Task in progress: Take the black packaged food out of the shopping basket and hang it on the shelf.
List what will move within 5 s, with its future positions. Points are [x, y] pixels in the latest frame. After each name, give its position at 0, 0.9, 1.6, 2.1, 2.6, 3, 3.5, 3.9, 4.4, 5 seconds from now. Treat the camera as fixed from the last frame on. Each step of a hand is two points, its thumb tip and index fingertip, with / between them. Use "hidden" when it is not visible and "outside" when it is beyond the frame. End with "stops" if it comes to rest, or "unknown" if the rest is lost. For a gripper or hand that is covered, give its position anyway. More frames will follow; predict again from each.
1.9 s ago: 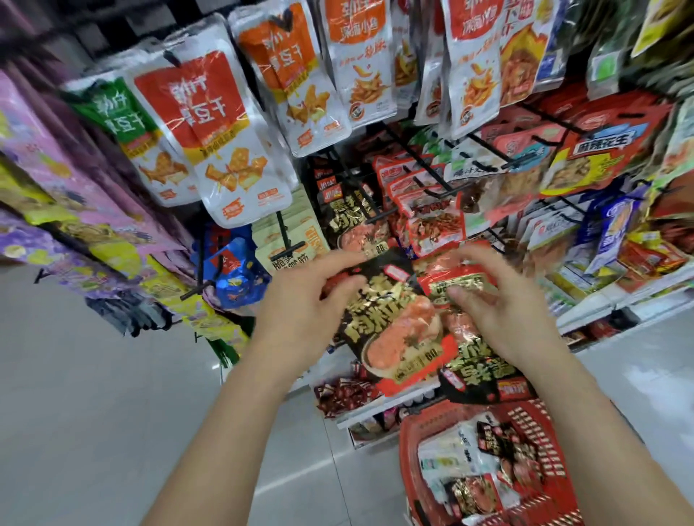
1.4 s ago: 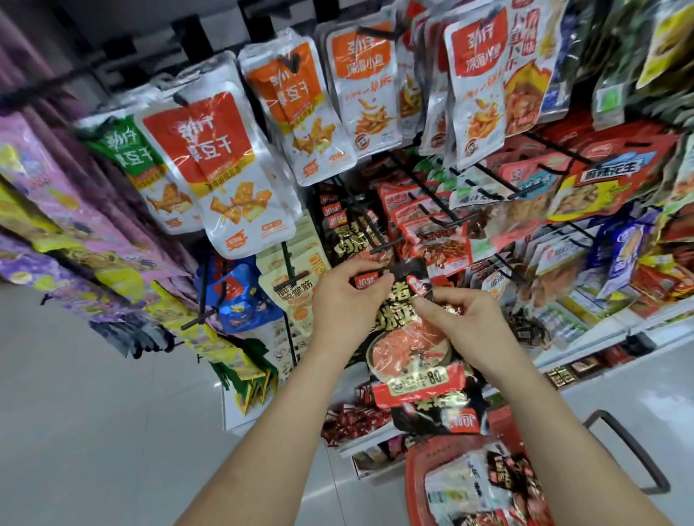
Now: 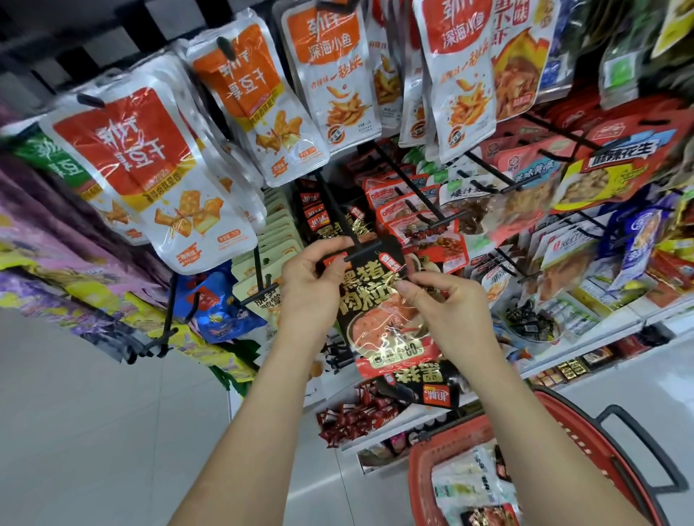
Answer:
black and red pork snack packet: [382, 309] [349, 253] [337, 255] hidden hidden hidden hidden [301, 262] stops
black and red pork snack packet: [421, 380] [404, 285] [363, 281] [349, 278] [344, 267] [344, 264] [348, 272] [345, 287] [348, 293] [406, 331]
black and red pork snack packet: [421, 384] [389, 310] [354, 295] [343, 294] [338, 281] [338, 284] [342, 291] [340, 314] [346, 325] [343, 337]
black and red pork snack packet: [421, 388] [419, 368] [348, 315] [342, 322] [340, 317] [341, 328] [343, 336] [344, 365] [363, 380] [348, 410]
left hand: [341, 258]/[354, 238] [430, 347]/[377, 295] [350, 315]/[339, 287] [354, 320]/[316, 256] [356, 307]/[312, 260] [359, 308]/[329, 268] [356, 320]/[327, 272] [359, 345]/[330, 299] [378, 349]/[291, 281] [343, 376]/[323, 344]
right hand: [398, 285]/[401, 276] [410, 306]/[439, 259] [360, 225]/[340, 198] [345, 193]/[337, 177] [350, 211]/[335, 182] [344, 209]/[335, 174] [353, 226]/[338, 197] [367, 246]/[355, 233] [369, 333]/[376, 277] [404, 323]/[400, 315]

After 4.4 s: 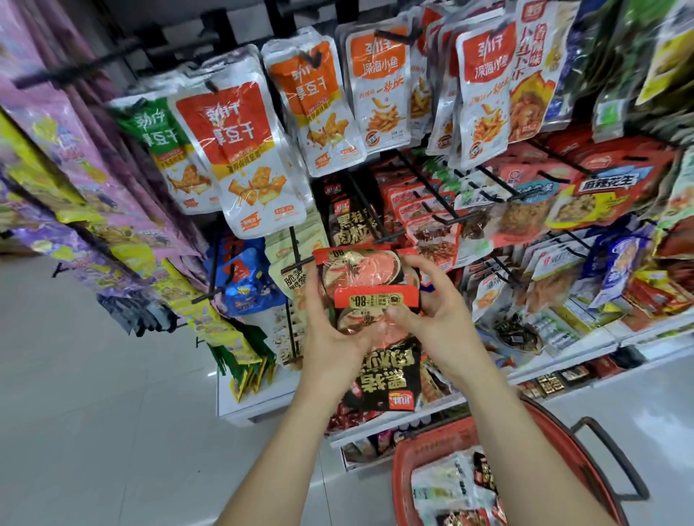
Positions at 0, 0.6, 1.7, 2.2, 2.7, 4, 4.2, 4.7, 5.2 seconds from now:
black and red pork snack packet: [371, 273] [420, 308] [412, 318] [392, 348] [387, 286] [376, 246] [367, 237] [359, 234] [363, 232]
black and red pork snack packet: [367, 300] [363, 310] [383, 402] [350, 400] [324, 384] [356, 352] [358, 345] [355, 326] [387, 344]
black and red pork snack packet: [378, 348] [363, 372] [385, 422] [342, 414] [322, 395] [357, 361] [359, 354] [355, 333] [377, 353]
left hand: [393, 324]/[323, 258] [360, 345]/[346, 314] [367, 332]/[377, 349] [382, 343]/[378, 352] [344, 340]/[361, 286] [358, 303]/[369, 228] [358, 296]/[364, 222] [368, 288]/[352, 225] [365, 311]/[348, 286]
right hand: [385, 310]/[396, 262] [417, 302]/[416, 293] [443, 317]/[468, 325] [392, 340]/[386, 296] [396, 256]/[400, 260] [403, 247]/[390, 240] [390, 249]/[375, 224] [373, 242]/[361, 220] [388, 329]/[385, 299]

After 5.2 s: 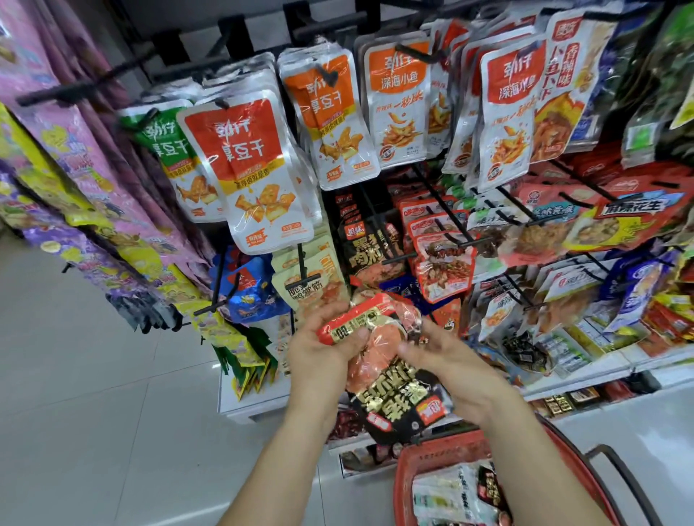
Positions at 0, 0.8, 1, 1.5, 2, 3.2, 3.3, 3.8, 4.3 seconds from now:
black and red pork snack packet: [390, 367] [456, 343] [434, 332] [408, 364] [407, 370] [390, 295] [388, 292] [386, 266] [369, 252]
black and red pork snack packet: [380, 375] [364, 384] [380, 411] [354, 346] [379, 327] [338, 259] [335, 276] [365, 361] [365, 340]
left hand: [369, 330]/[353, 304] [333, 363]/[371, 353] [373, 386]/[404, 402] [363, 361]/[360, 388] [392, 342]/[392, 338] [352, 271]/[349, 255] [345, 294]/[349, 271] [384, 313]/[379, 244] [384, 308]/[361, 246]
right hand: [392, 350]/[391, 318] [466, 338]/[452, 329] [441, 338]/[429, 324] [474, 354]/[510, 340] [413, 334]/[416, 334] [394, 262]/[397, 242] [395, 263]/[397, 242] [415, 258]/[417, 229] [382, 264]/[369, 225]

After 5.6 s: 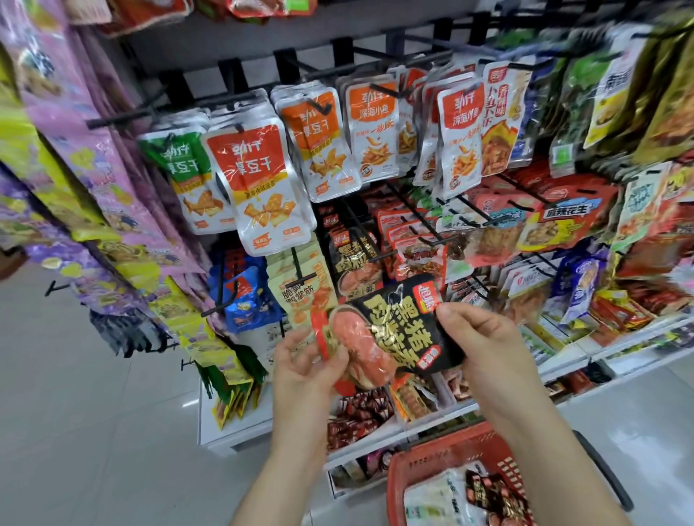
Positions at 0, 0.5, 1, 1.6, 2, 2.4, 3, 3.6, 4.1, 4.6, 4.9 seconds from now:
black and red pork snack packet: [385, 334] [384, 368] [382, 295] [374, 290] [370, 277] [360, 270] [354, 254] stops
left hand: [348, 353]/[316, 326] [380, 336]/[379, 328] [378, 259]/[381, 263] [364, 263]/[366, 255] [355, 255]/[361, 246] [353, 291]/[350, 236] [353, 275]/[342, 230] [373, 315]/[388, 285] [408, 498]/[422, 490] outside [486, 512]/[493, 513]
right hand: [436, 308]/[422, 321] [391, 327]/[386, 329] [385, 262]/[386, 261] [381, 262]/[384, 259] [393, 275]/[393, 246] [376, 278]/[361, 251] [369, 257]/[365, 226] [417, 322]/[402, 312] outside outside [540, 517]/[526, 501]

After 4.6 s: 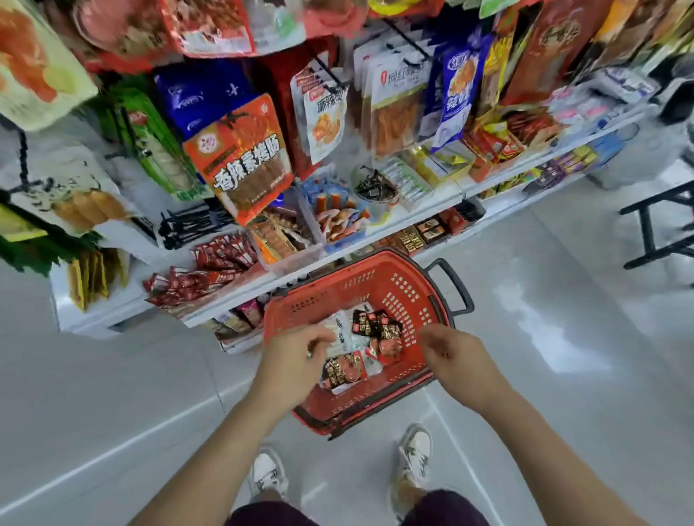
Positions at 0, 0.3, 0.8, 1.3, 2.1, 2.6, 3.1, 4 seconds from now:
black and red pork snack packet: [345, 371] [345, 371] [345, 371] [352, 366] [379, 346] [385, 348] [355, 337] [386, 307]
black and red pork snack packet: [388, 337] [388, 337] [388, 337] [381, 341] [388, 325] [379, 307] [379, 288] [403, 262]
black and red pork snack packet: [370, 323] [370, 323] [370, 323] [370, 323] [397, 318] [373, 297] [374, 274] [385, 246]
left hand: [323, 340]/[338, 337] [350, 331]/[357, 331] [351, 358]/[361, 355] [353, 350]/[356, 351] [372, 336]/[366, 322] [380, 330]/[372, 319] [346, 326]/[355, 321] [357, 291]/[366, 283]
right hand: [425, 348]/[410, 337] [393, 325]/[385, 316] [366, 313]/[374, 309] [379, 324]/[375, 324] [394, 303]/[393, 304] [397, 296]/[384, 285] [389, 275]/[390, 272] [423, 268]/[415, 280]

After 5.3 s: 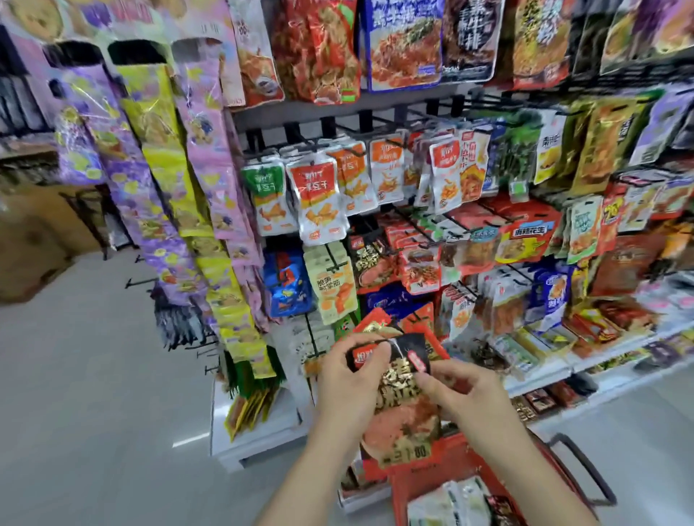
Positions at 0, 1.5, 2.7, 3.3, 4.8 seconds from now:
black and red pork snack packet: [395, 403] [395, 289] [375, 259] [370, 252] [382, 248]
black and red pork snack packet: [418, 336] [448, 298] [401, 276] [409, 272] [404, 317]
black and red pork snack packet: [380, 325] [434, 285] [398, 272] [406, 268] [432, 290]
left hand: [393, 338]/[393, 337] [381, 268]/[379, 264] [376, 276]/[368, 249] [382, 267]/[362, 235] [365, 299]/[381, 287]
right hand: [415, 375]/[420, 392] [456, 285]/[458, 289] [421, 286]/[404, 268] [429, 273]/[413, 262] [454, 293]/[456, 287]

